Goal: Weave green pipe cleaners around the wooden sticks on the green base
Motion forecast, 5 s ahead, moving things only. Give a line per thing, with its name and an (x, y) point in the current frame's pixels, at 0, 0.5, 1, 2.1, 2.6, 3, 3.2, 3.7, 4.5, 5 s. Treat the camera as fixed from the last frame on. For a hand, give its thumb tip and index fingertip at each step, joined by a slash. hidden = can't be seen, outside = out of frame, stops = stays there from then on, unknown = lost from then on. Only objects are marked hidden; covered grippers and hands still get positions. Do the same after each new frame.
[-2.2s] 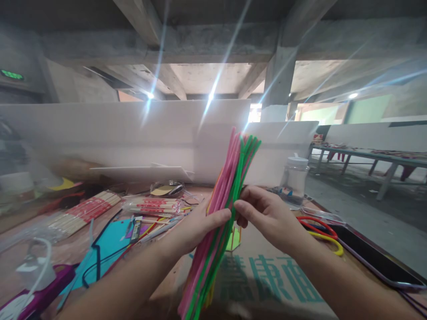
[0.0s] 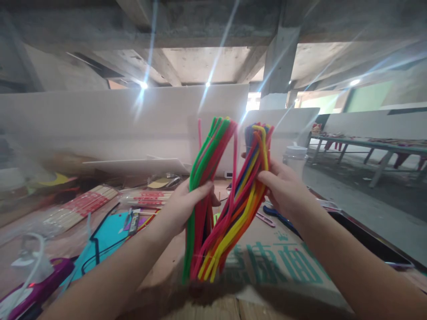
bundle of colorful pipe cleaners: (229, 204) (220, 184) (223, 184) (201, 209) (145, 189) (168, 188) (153, 211) stops
single green pipe cleaner: hidden hidden hidden (231, 198) (317, 177) (263, 234) (261, 232) (261, 230) (264, 232) (266, 233)
left hand: (216, 182)/(215, 190) (219, 205)/(221, 184) (227, 208)/(210, 161) (214, 192)/(217, 197) (165, 173)/(163, 169) (188, 208)/(178, 211) (216, 247)/(210, 251) (236, 251)/(229, 263) (231, 255)/(237, 253) (230, 256)/(235, 253)
right hand: (250, 178)/(242, 164) (244, 174)/(235, 162) (239, 177)/(235, 172) (229, 184)/(231, 191) (314, 142)/(320, 148) (260, 238)/(255, 241) (259, 234)/(255, 236) (250, 244)/(243, 240) (241, 251)/(235, 255) (241, 254)/(237, 255)

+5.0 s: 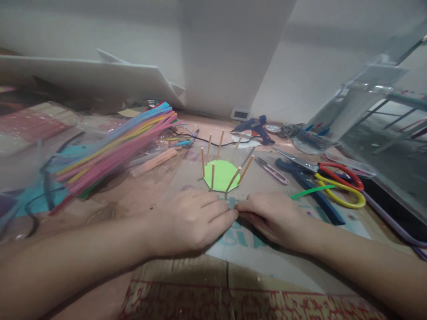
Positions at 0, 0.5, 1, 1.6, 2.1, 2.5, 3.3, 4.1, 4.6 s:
single green pipe cleaner: (288, 198) (288, 196) (290, 190) (292, 188) (295, 190) (292, 188) (294, 189) (266, 173) (262, 170)
left hand: (226, 222)/(233, 215) (229, 217)/(228, 215) (221, 203)/(223, 195) (223, 197)/(224, 189) (215, 195)/(216, 192) (208, 195)/(204, 197) (220, 190)/(219, 187) (219, 190)/(218, 188) (196, 182)/(187, 190)
right hand: (240, 214)/(234, 213) (243, 213)/(238, 214) (246, 198)/(247, 199) (240, 196)/(240, 194) (241, 199)/(242, 197) (240, 193)/(240, 192) (237, 191)/(238, 191) (247, 182)/(245, 183) (250, 180)/(247, 182)

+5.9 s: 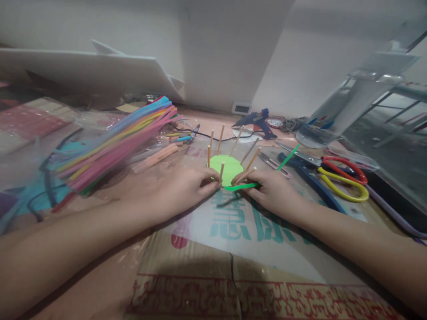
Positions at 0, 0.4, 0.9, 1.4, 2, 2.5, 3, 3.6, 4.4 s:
single green pipe cleaner: (266, 178) (269, 178) (269, 187) (269, 188) (269, 186) (285, 170) (286, 169) (264, 160) (272, 190)
left hand: (217, 184)/(220, 186) (214, 182)/(215, 184) (215, 183)/(211, 185) (214, 184)/(210, 186) (208, 185)/(199, 190) (213, 195)/(214, 196) (218, 189)/(217, 189) (210, 187)/(213, 187) (223, 182)/(224, 179)
right hand: (243, 186)/(234, 186) (246, 188)/(240, 185) (236, 183)/(231, 178) (235, 179)/(232, 182) (252, 194)/(249, 199) (253, 179)/(252, 182) (251, 178)/(249, 179) (251, 167)/(246, 169) (261, 197)/(256, 201)

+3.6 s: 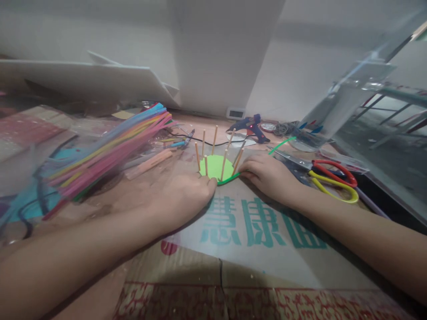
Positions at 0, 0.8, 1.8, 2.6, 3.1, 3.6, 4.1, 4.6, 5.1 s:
single green pipe cleaner: (257, 164) (264, 193) (260, 207) stops
blue hot glue gun: (250, 125) (250, 125) (250, 125) (250, 125) (251, 118) (305, 167) (265, 187) (260, 190) (260, 196)
left hand: (203, 192)/(206, 192) (215, 186)/(216, 184) (222, 183)/(219, 184) (220, 175)/(213, 187) (220, 176)/(213, 187) (220, 175)/(217, 185) stops
right hand: (243, 171)/(239, 173) (251, 201)/(247, 204) (257, 148)/(256, 150) unknown

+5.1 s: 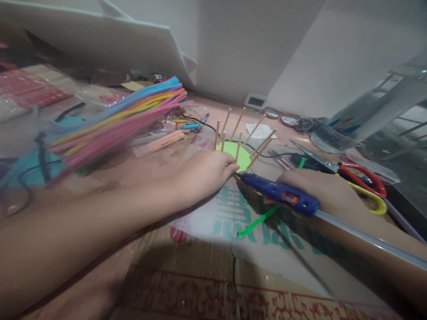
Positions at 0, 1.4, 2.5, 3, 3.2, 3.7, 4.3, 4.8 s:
blue hot glue gun: (284, 195) (284, 193) (383, 97) (271, 113) (269, 116) (276, 115) stops
left hand: (238, 166)/(231, 175) (238, 166)/(231, 175) (238, 167)/(232, 174) (237, 169)/(228, 178) (237, 170)/(228, 178) (238, 170)/(230, 177) (230, 176)/(225, 179) (222, 183)/(221, 182)
right hand: (279, 195)/(278, 194) (276, 196)/(282, 195) (367, 102)/(335, 129) (267, 119)/(270, 122) (267, 125)/(271, 127) (294, 143)/(287, 141) (250, 156)/(247, 156) (254, 157)/(251, 158)

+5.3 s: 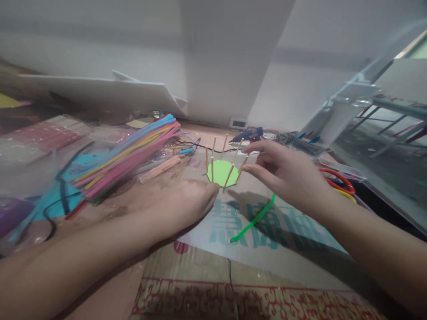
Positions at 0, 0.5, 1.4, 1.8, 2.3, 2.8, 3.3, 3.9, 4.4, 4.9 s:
left hand: (212, 192)/(210, 195) (208, 178)/(214, 160) (214, 194)/(218, 189) (212, 194)/(218, 189) (213, 193)/(218, 189) (213, 196)/(217, 191) (212, 196)/(217, 191) (213, 196)/(218, 191) (214, 196)/(217, 192) (211, 182)/(211, 181)
right hand: (243, 167)/(242, 159) (242, 183)/(236, 162) (239, 191)/(231, 183) (237, 190)/(231, 187) (240, 199)/(238, 198) (237, 201)/(233, 196) (237, 196)/(229, 190) (243, 190)/(242, 186) (260, 175)/(256, 175) (247, 186)/(246, 195)

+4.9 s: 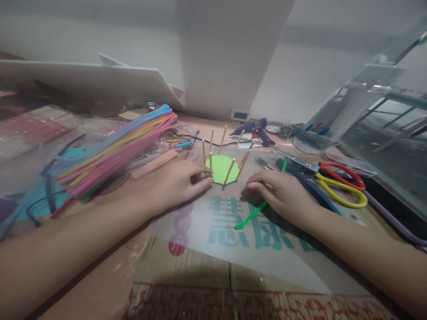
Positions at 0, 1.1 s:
right hand: (249, 182)/(248, 193) (231, 177)/(227, 177)

